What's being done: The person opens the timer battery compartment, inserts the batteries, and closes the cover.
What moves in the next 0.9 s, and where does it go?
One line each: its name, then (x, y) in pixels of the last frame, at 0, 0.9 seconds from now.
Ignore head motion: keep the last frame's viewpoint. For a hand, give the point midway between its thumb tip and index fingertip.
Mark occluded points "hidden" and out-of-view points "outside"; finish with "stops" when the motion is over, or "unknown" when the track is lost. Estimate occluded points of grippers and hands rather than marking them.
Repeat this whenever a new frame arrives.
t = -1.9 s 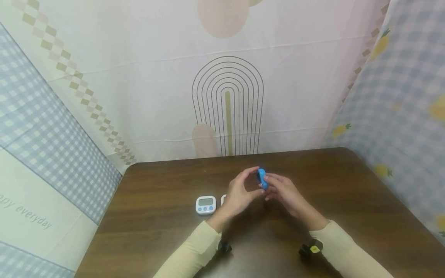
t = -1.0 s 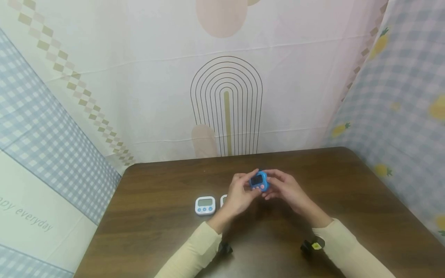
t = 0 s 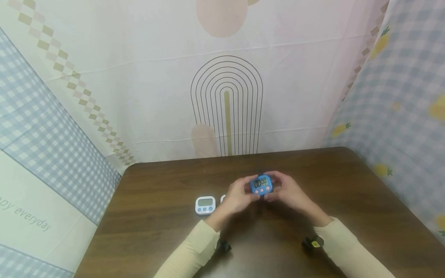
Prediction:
blue digital timer: (261, 185) (262, 196)
left hand: (260, 185) (262, 198)
right hand: (265, 185) (266, 197)

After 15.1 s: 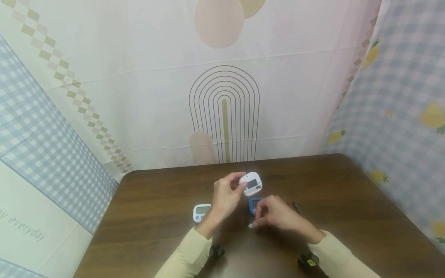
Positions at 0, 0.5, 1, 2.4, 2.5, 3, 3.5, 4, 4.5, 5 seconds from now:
white battery cover: (252, 225) (254, 235) (255, 237) (259, 235) stops
right hand: (257, 222) (257, 231) (260, 235) (262, 232) (263, 231) (267, 221) (272, 212) (278, 208) (284, 205) (284, 207)

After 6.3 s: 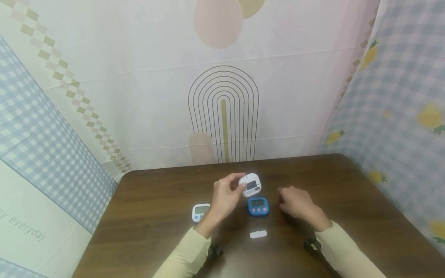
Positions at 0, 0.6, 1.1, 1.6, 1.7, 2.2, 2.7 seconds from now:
small black battery: hidden hidden (272, 195) (269, 192) (268, 191) (266, 188) (260, 188)
right hand: (282, 204) (277, 202) (273, 197) (269, 193) (268, 193) (265, 188) (263, 187)

